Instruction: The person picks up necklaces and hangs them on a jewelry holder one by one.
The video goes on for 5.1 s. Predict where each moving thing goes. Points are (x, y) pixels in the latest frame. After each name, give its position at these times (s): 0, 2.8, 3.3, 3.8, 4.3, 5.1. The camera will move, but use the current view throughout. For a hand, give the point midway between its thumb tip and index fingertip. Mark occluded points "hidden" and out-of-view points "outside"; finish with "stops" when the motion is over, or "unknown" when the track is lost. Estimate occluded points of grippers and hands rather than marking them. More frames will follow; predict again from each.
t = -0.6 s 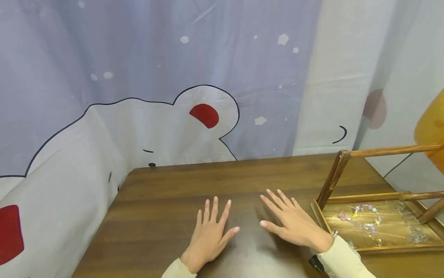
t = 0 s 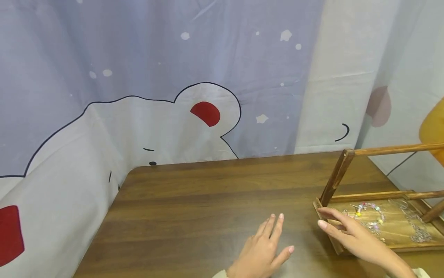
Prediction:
wooden jewelry holder with tray: (386, 212) (381, 213) (386, 213) (390, 213) (345, 207) (310, 205)
left hand: (283, 229) (327, 230) (331, 236) (330, 236) (292, 225) (257, 220)

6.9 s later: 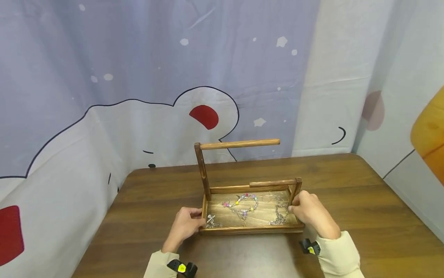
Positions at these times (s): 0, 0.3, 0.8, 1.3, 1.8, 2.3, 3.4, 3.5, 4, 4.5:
thick silver chain necklace with pendant: (279, 219) (279, 219) (279, 219) (279, 219) (279, 219) (267, 220) (266, 211) (266, 211) (259, 207) (253, 202)
right hand: (285, 207) (276, 208) (277, 213) (277, 212) (274, 214) (271, 217) (265, 204) (264, 203) (263, 200) (262, 194)

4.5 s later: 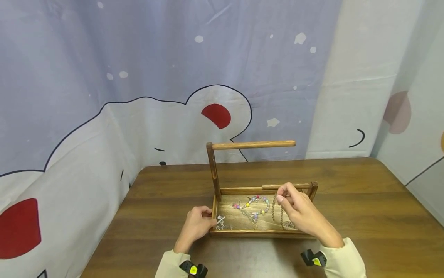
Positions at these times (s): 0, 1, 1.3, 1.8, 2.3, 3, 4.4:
thick silver chain necklace with pendant: (280, 215) (276, 209) (276, 207) (271, 203) (265, 196) (255, 187) (268, 169)
right hand: (275, 197) (272, 185) (273, 181) (270, 175) (265, 167) (254, 157) (269, 149)

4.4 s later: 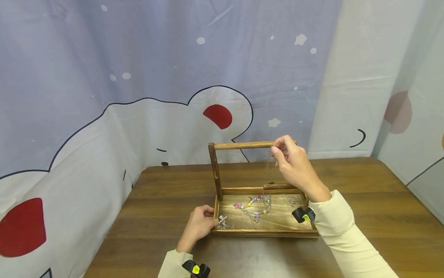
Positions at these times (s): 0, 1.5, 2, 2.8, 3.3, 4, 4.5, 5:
thick silver chain necklace with pendant: (270, 168) (297, 159) (297, 157) (290, 157) (282, 158) (272, 159) (263, 159) (253, 160)
right hand: (270, 149) (299, 136) (297, 134) (288, 135) (280, 136) (268, 138) (257, 139) (247, 140)

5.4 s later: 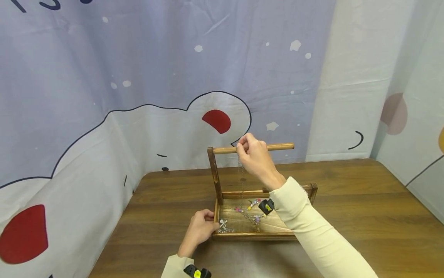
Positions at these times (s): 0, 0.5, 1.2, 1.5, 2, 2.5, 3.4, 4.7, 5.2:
thick silver chain necklace with pendant: (242, 165) (233, 169) (222, 173) (220, 174) (218, 173) (218, 172) stops
right hand: (236, 145) (226, 148) (215, 151) (213, 152) (215, 155) (217, 160) (219, 199) (274, 207) (278, 213)

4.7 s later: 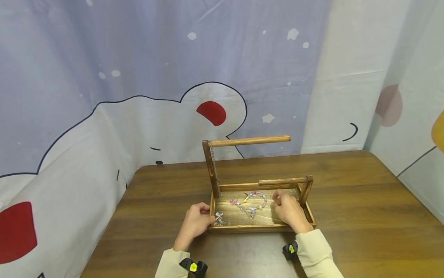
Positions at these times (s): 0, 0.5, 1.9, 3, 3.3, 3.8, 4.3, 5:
thin delicate chain necklace: hidden (280, 194) (278, 197) (274, 203) (273, 204) (272, 207) (268, 205) (257, 197)
right hand: (270, 200) (274, 206) (273, 203) (272, 202) (272, 202) (267, 198) (269, 191) (261, 175)

